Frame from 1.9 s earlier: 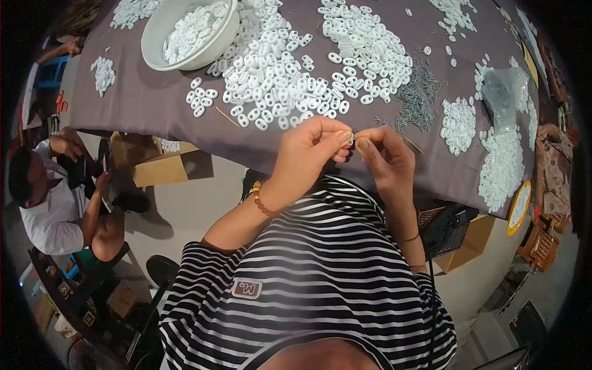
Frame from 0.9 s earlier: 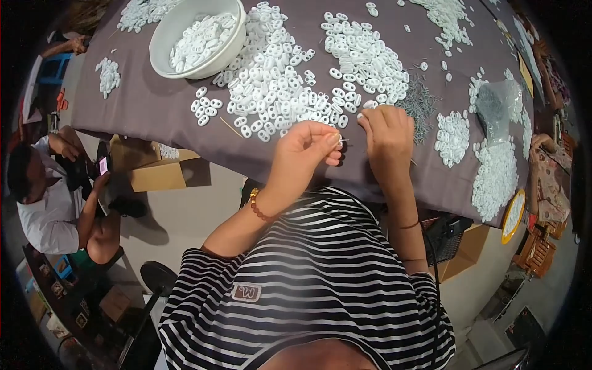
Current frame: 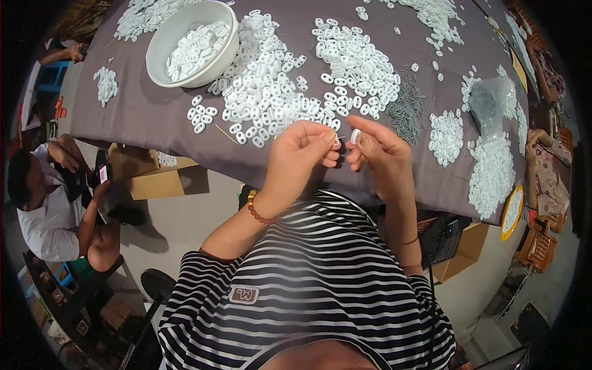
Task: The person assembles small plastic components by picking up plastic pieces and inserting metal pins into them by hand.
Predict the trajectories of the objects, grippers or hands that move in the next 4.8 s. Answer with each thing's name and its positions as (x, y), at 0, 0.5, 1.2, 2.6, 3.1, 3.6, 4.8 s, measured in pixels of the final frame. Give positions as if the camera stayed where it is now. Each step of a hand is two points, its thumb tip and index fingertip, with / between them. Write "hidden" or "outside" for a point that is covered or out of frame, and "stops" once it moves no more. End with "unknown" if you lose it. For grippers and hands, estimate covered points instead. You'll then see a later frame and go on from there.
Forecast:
white oval plastic cover: (355, 136) (348, 136) (344, 137) (343, 135) (341, 136) (339, 132) (340, 141)
left hand: (329, 135)/(331, 134) (329, 137)/(331, 135) (332, 137)/(332, 136) (332, 137)/(336, 130) (331, 140)/(338, 127) (331, 137)/(339, 122) (331, 143)/(337, 133)
right hand: (361, 135)/(350, 123) (354, 139)/(347, 129) (353, 138)/(347, 131) (341, 147)/(347, 124) (343, 145)/(345, 128) (343, 143)/(343, 125) (342, 148)/(345, 136)

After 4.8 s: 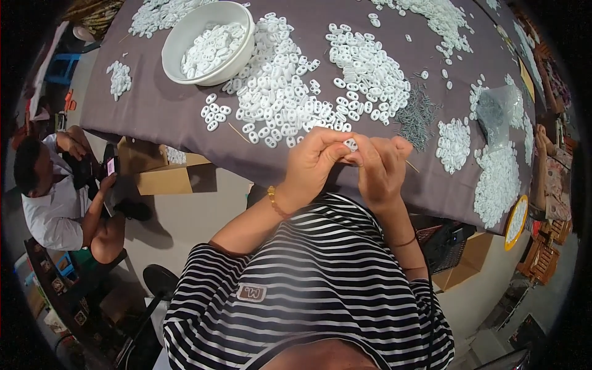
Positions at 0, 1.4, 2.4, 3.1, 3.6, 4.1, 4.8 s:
left hand: (341, 146)/(348, 136) (314, 91)/(321, 82) (350, 155)/(356, 156) (352, 162)/(349, 161) (350, 156)/(355, 150) stops
right hand: (352, 151)/(356, 140) (367, 155)/(364, 141) (377, 148)/(381, 141) (383, 141)/(386, 138) (393, 141)/(395, 127) (375, 151)/(380, 133) (366, 150)/(372, 132)

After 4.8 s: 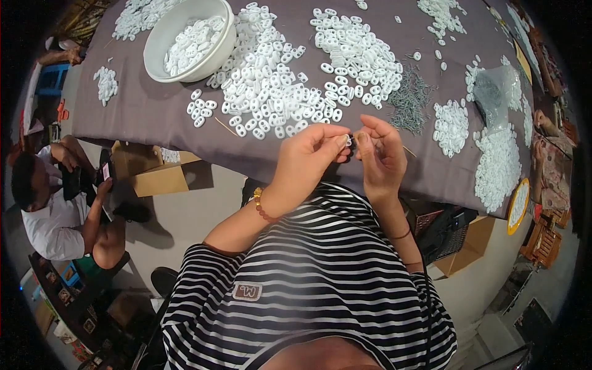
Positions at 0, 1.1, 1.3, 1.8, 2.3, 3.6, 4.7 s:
small white plastic base piece: (348, 141) (345, 139) (344, 140) (325, 131) (323, 128) (334, 132) (337, 129)
thin metal pin: (354, 137) (349, 138) (347, 139) (330, 128) (327, 125) hidden hidden
white oval plastic cover: hidden hidden hidden hidden (349, 118) (343, 124) (339, 125)
white oval plastic cover: hidden hidden hidden (337, 115) (335, 136) stops
left hand: (342, 140)/(345, 135) (336, 137)/(342, 132) (336, 139)/(341, 134) (317, 131)/(322, 124) (314, 127)/(319, 120) (328, 133)/(330, 127) (327, 127)/(332, 123)
right hand: (358, 136)/(364, 117) (356, 136)/(357, 131) (354, 138)/(353, 137) (347, 120)/(346, 112) (356, 119)/(353, 114) (351, 125)/(345, 120) (348, 127)/(342, 118)

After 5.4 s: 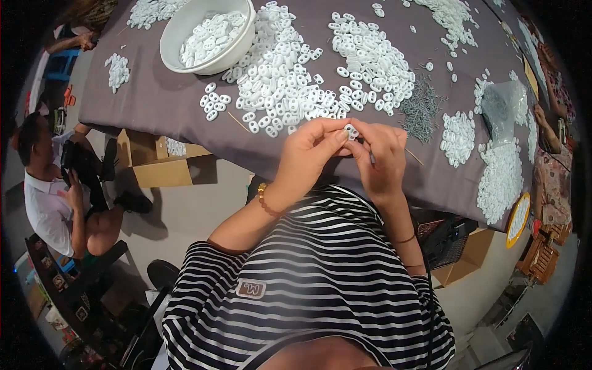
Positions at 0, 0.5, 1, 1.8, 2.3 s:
left hand: (342, 133)/(349, 122) (340, 138)/(347, 125) (340, 137)/(343, 130) (296, 94)/(297, 82) (274, 74)/(281, 60)
right hand: (349, 142)/(355, 121) (348, 143)/(358, 123) (352, 144)/(357, 129) (362, 139)/(362, 113) (375, 139)/(371, 123)

